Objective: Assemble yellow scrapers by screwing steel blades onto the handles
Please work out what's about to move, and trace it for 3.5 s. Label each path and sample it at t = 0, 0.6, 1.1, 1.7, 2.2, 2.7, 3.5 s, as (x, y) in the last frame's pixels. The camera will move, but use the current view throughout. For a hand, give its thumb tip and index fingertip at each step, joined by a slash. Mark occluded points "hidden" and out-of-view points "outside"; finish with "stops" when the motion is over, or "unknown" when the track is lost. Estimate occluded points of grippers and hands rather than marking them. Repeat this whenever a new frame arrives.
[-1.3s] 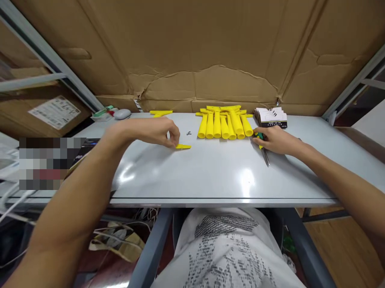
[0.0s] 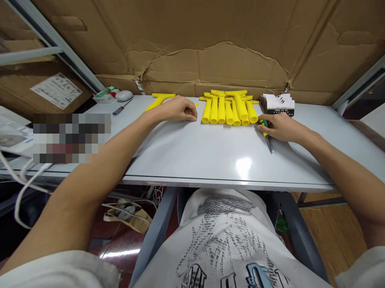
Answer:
yellow scraper handle: (156, 102) (156, 102) (156, 102) (161, 103) (174, 104) (182, 99) (171, 103)
small screws and nuts: (194, 120) (187, 131) stops
left hand: (197, 120)/(194, 120) (191, 131)/(188, 132) (188, 113)/(190, 112) (179, 110)/(164, 104) (186, 106)/(175, 105) (191, 102)/(191, 102) (191, 113)/(199, 110)
right hand: (257, 126)/(257, 123) (258, 126)/(257, 123) (257, 126)/(257, 124) (258, 126)/(257, 122) (257, 126)/(257, 123) (259, 122)/(258, 115) (274, 117)/(272, 117)

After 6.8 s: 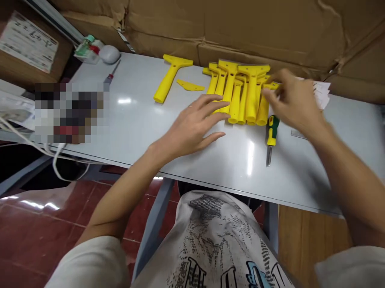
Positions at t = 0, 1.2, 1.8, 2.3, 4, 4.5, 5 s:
green and yellow screwdriver: (272, 137) (272, 137) (314, 136) (278, 131) (279, 124) (274, 124) (275, 123)
yellow scraper handle: (252, 92) (222, 147) (222, 144) (223, 144) (231, 139) stops
steel scraper blade: hidden (246, 120) (251, 149) (252, 149) hidden hidden hidden
left hand: (224, 134)/(229, 119) (245, 146)/(239, 149) (232, 147)/(239, 144) (233, 146)/(238, 147) (238, 143)/(244, 147) (234, 142)/(241, 137) (234, 142)/(238, 137)

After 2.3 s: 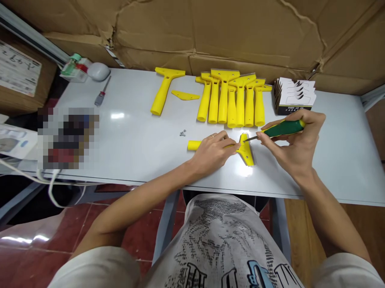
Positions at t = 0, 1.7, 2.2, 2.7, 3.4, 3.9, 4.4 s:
green and yellow screwdriver: (277, 130) (275, 125) (270, 125) (271, 124) (270, 120) hidden hidden
yellow scraper handle: (223, 147) (230, 142) stops
left hand: (233, 148)/(238, 149) (238, 145)/(244, 148) (234, 144)/(239, 138) stops
right hand: (256, 136)/(285, 121) (277, 121)/(273, 119) (271, 125)/(265, 110) (272, 126)/(267, 114) (274, 119)/(268, 112) unknown

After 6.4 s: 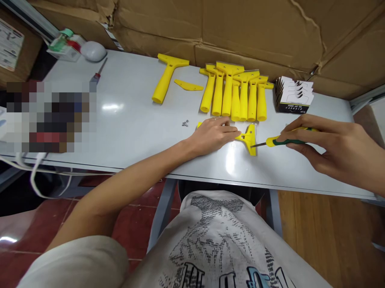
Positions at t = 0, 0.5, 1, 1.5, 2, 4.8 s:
green and yellow screwdriver: (280, 141) (277, 142) (279, 129) (284, 141) (286, 132) (277, 137)
right hand: (295, 141)/(272, 145) (280, 141)/(279, 150) (280, 135)/(282, 119) (280, 138)/(278, 131) (294, 127)/(290, 125) (273, 136)/(268, 139)

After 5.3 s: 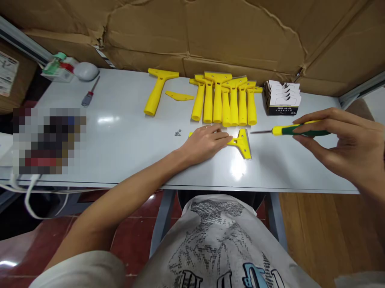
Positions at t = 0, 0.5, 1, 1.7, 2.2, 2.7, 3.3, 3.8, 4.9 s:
green and yellow screwdriver: (290, 130) (281, 141) (299, 137) (272, 134) (264, 127) (270, 131) (271, 129) (269, 132) (269, 132)
yellow scraper handle: (224, 140) (218, 133) (156, 133) (154, 135) (151, 133) (112, 88) (144, 88) (143, 84) (143, 84)
yellow clamp plate: hidden (241, 145) (241, 145) (241, 145) (241, 145) (241, 145) (241, 145) (241, 143) (224, 141)
steel scraper blade: (248, 144) (246, 144) (246, 144) (246, 144) (246, 144) (246, 144) (246, 144) (246, 142) (230, 136)
left hand: (227, 140)/(231, 139) (211, 138)/(224, 128) (157, 141)/(175, 128) (155, 139)/(171, 127) (154, 137)/(170, 122) (128, 85)/(118, 83) (150, 76)/(141, 75) (141, 71)/(133, 69) (231, 143)/(227, 141)
right hand: (297, 135)/(293, 134) (288, 151)/(282, 152) (294, 146)/(302, 150) (266, 137)/(265, 125) (261, 133)/(257, 127) (269, 133)/(262, 137) (272, 134)/(265, 138) (239, 149)/(245, 139) (234, 145)/(235, 145)

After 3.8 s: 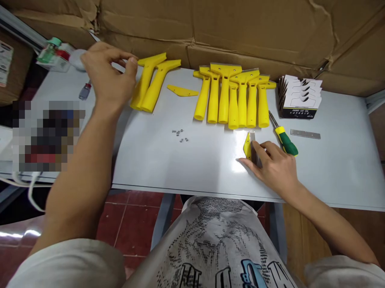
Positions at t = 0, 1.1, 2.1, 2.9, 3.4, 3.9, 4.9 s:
yellow clamp plate: (247, 147) (229, 146) (220, 147) (233, 149) (235, 151) (230, 146) (222, 146)
steel scraper blade: (253, 147) (236, 141) (300, 134) stops
small red and blue screwdriver: (87, 88) (87, 88) (87, 88) (87, 88) (82, 92) (119, 41) (245, 163)
left hand: (140, 61)/(132, 59) (237, 149)/(233, 146) (226, 146)/(229, 146) (223, 145)/(227, 149) (227, 151)/(227, 152) (229, 148)/(229, 148) (224, 141)/(223, 141)
right hand: (245, 155)/(252, 143) (240, 151)/(241, 151) (306, 137)/(302, 138) (81, 28)/(104, 55) (52, 46)/(81, 70) (92, 32)/(111, 46) (235, 165)/(239, 169)

